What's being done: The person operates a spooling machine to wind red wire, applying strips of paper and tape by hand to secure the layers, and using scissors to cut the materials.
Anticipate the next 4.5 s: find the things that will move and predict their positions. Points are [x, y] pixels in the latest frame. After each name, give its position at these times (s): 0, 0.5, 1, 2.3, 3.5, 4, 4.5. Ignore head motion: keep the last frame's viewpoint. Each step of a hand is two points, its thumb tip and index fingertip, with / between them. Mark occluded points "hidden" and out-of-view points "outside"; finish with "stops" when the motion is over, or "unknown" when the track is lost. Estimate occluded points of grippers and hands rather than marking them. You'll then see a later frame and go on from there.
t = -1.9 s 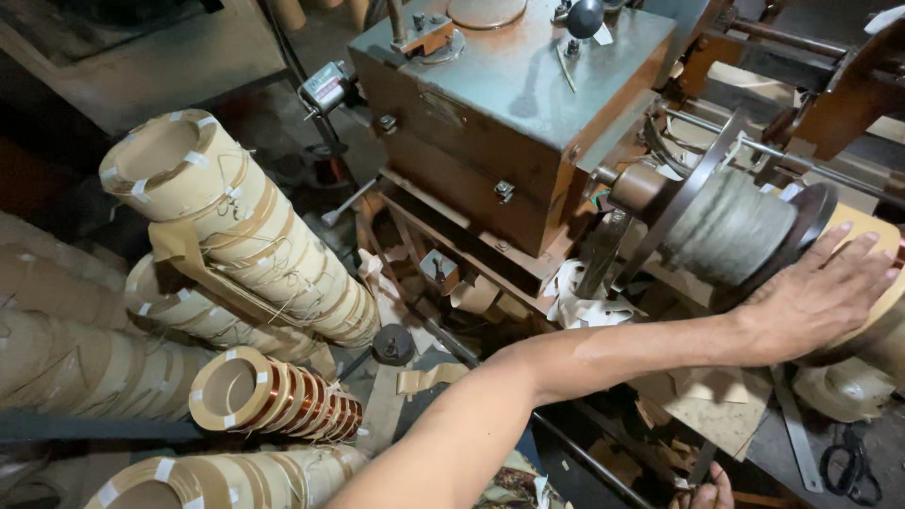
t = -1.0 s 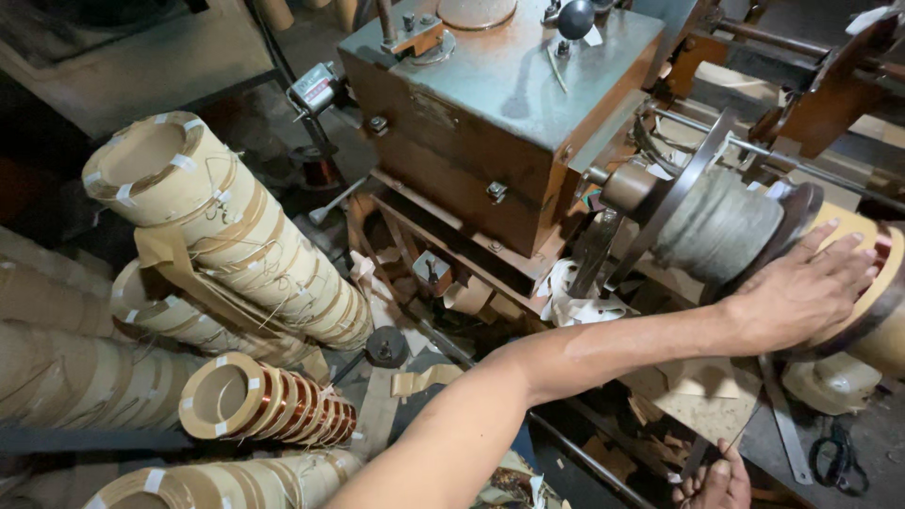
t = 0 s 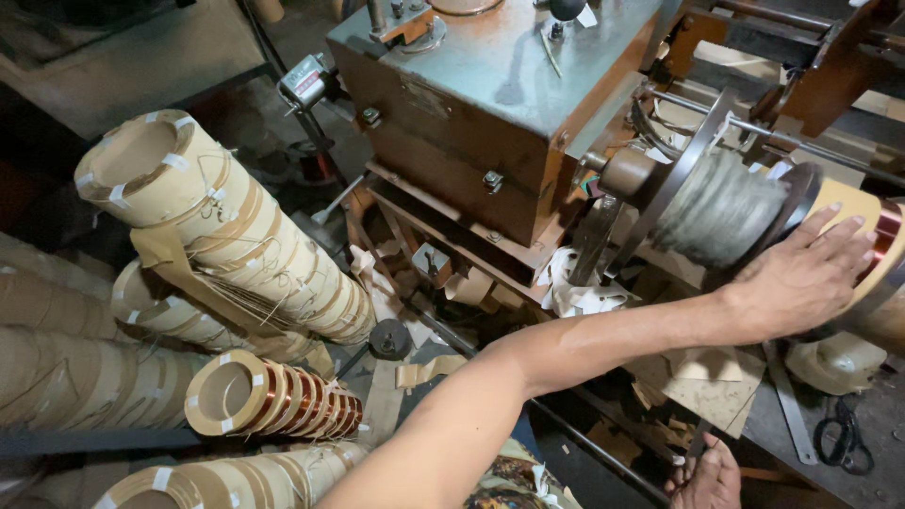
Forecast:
spool wound with red wire and tan paper: [857, 252] [854, 260] [839, 246] [841, 260] [832, 297] [823, 305] [814, 312]
long metal control bar: [577, 438] [574, 441] [571, 437] [574, 439] [574, 438] [584, 436] [594, 448]
left hand: [838, 292]/[865, 251] [842, 293]/[870, 255] [838, 296]/[862, 252] [837, 302]/[861, 258] [868, 270]/[859, 260] unknown
right hand: [716, 451]/[708, 439] [715, 450]/[703, 434] [704, 456]/[693, 440] [698, 459]/[691, 443] [695, 461]/[690, 446] [683, 460]/[679, 445] [679, 480]/[690, 466]

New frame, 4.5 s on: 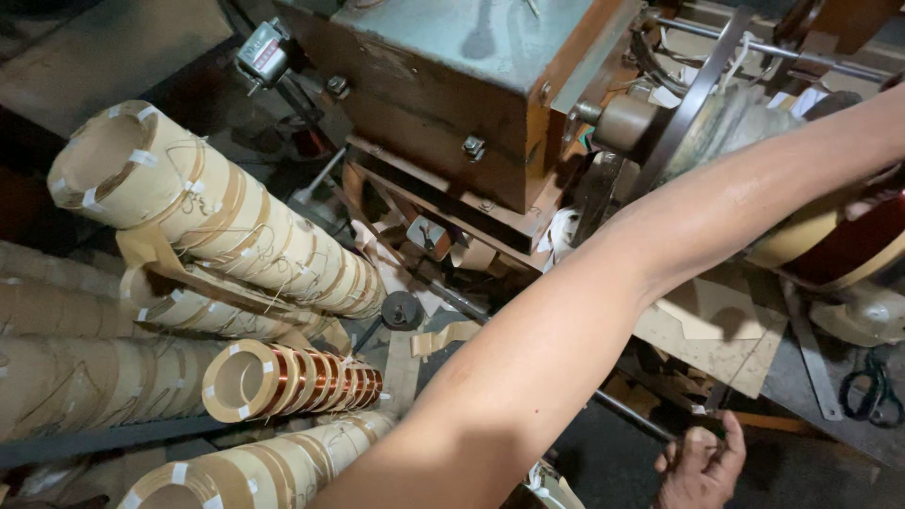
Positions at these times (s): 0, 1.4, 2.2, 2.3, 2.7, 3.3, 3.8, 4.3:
spool wound with red wire and tan paper: [843, 232] [831, 218] [851, 226] stops
white cloth tape strip: hidden hidden hidden hidden hidden hidden [621, 289] [646, 298]
long metal control bar: [608, 402] [552, 364] [536, 356] stops
left hand: [894, 164]/outside [820, 195]/[793, 189] [485, 352]/[492, 339] [474, 339]/[480, 326] [532, 337]/[533, 327] [552, 302]/[547, 298] [552, 284]/[539, 276] [636, 314]/[638, 304]
right hand: [697, 426]/[709, 410] [689, 416]/[684, 395] [727, 372]/[753, 344] [744, 345]/[802, 327] [699, 303]/[789, 302] [633, 336]/[637, 348] [627, 299]/[627, 299] [651, 315]/[649, 299]

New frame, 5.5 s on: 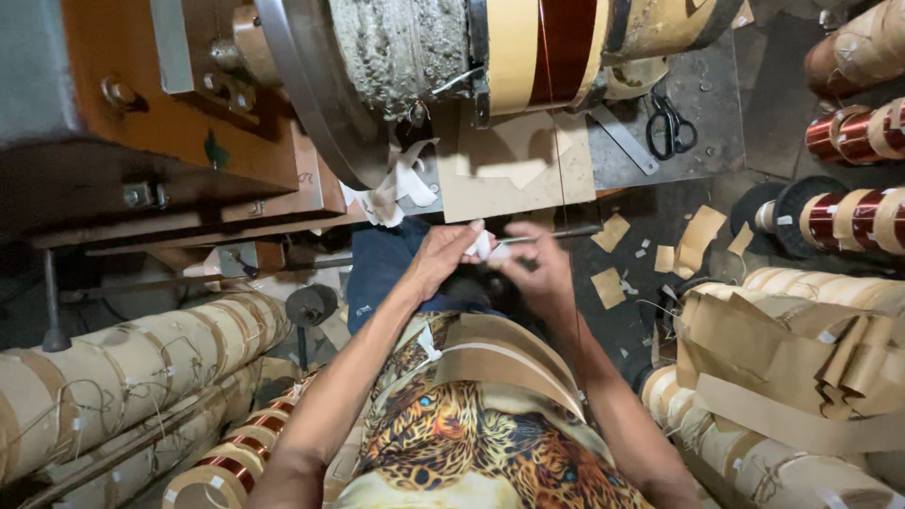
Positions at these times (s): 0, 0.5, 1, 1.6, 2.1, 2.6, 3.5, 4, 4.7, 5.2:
spool wound with red wire and tan paper: [552, 45] [552, 45] [552, 45] [569, 11] outside outside stops
white cloth tape strip: [484, 246] [489, 246] [506, 228] outside outside outside stops
left hand: [477, 230]/[490, 244] [485, 249]/[490, 246] [496, 245]/[495, 242] outside unknown
right hand: [502, 263]/[516, 230] [499, 247]/[519, 213] [512, 236]/[530, 205] [582, 177]/[569, 157] [591, 202]/[581, 174] [589, 205]/[566, 195] [480, 70]/[487, 46] outside [473, 113]/[473, 100] [508, 221]/[496, 225]

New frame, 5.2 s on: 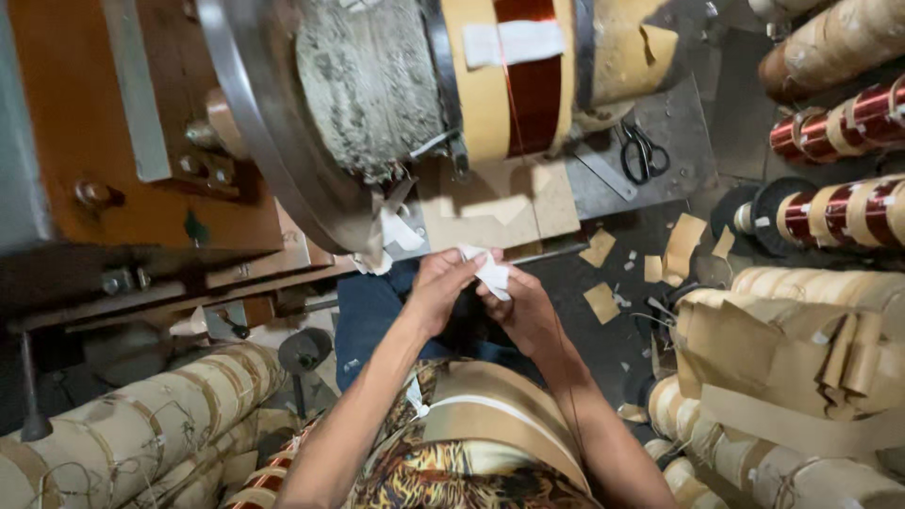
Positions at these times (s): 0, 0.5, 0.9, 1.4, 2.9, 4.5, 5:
white cloth tape strip: [488, 271] [496, 286] [500, 298] [479, 295] [492, 290] hidden hidden
left hand: [484, 262]/[499, 257] [499, 275]/[498, 271] [508, 299]/[507, 282] [456, 266]/[462, 263] [498, 297]/[503, 291] unknown
right hand: [500, 275]/[489, 280] [507, 273]/[503, 267] [511, 288]/[513, 288] [509, 283]/[513, 289] [511, 288]/[521, 257] [549, 285]/[547, 263] [558, 392]/[550, 381]

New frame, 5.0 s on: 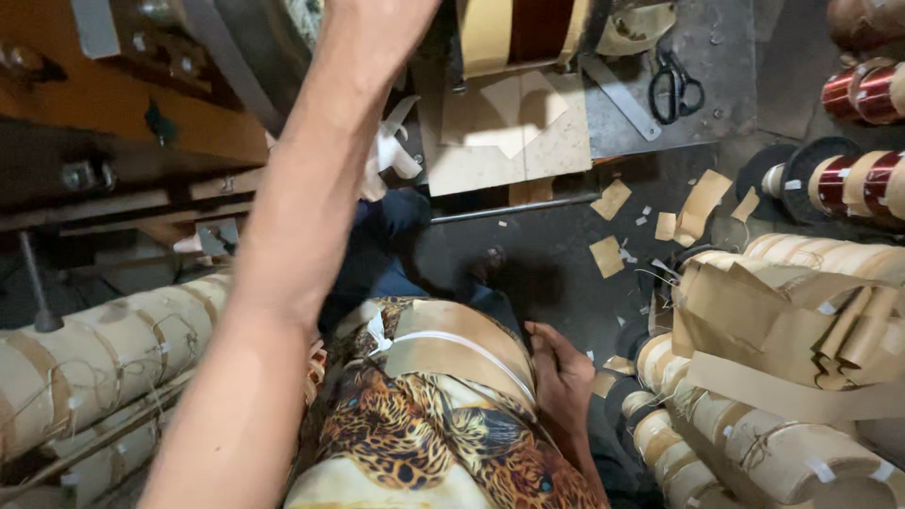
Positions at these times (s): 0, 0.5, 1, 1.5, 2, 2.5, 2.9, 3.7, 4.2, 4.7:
white cloth tape strip: hidden [390, 71] [403, 277] [420, 231] [447, 221] [466, 211] [462, 198] [539, 205] [538, 200] [476, 155]
right hand: [537, 341]/[532, 329] [530, 297]/[524, 285] [515, 257]/[511, 239] [496, 224]/[488, 196] [465, 224]/[469, 222] [485, 203]/[480, 183] [486, 193]/[483, 202] [555, 207]/[548, 208] [549, 191]/[542, 196] [495, 157]/[488, 166]

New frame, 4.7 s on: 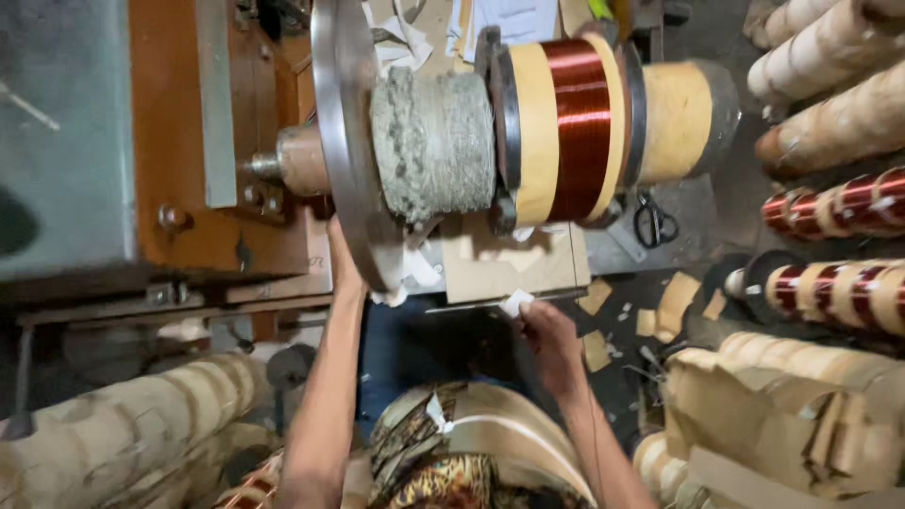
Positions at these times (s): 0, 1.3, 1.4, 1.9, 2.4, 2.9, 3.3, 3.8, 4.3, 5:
white cloth tape strip: [516, 303] [529, 365] [533, 351] [541, 359] [578, 411] [557, 366] [541, 368] [563, 380] [539, 362] [534, 365]
white cloth tape strip: hidden [554, 444] [565, 468] [464, 353] [461, 322] stops
left hand: [416, 244]/[416, 243] [502, 384]/[513, 366] [498, 371]/[514, 353] [446, 289]/[456, 288] [431, 249]/[427, 241] [462, 271]/[461, 249] [473, 239]/[467, 233] [516, 268]/[510, 254] [532, 397]/[542, 390] [528, 364]/[535, 364]
right hand: [533, 307]/[526, 313] [534, 365]/[527, 361] [540, 355]/[535, 353] [554, 363]/[546, 363] [589, 407]/[582, 409] [569, 370]/[563, 373] [551, 369]/[549, 378] [571, 381]/[563, 384] [557, 353]/[554, 346] [546, 367]/[568, 337]

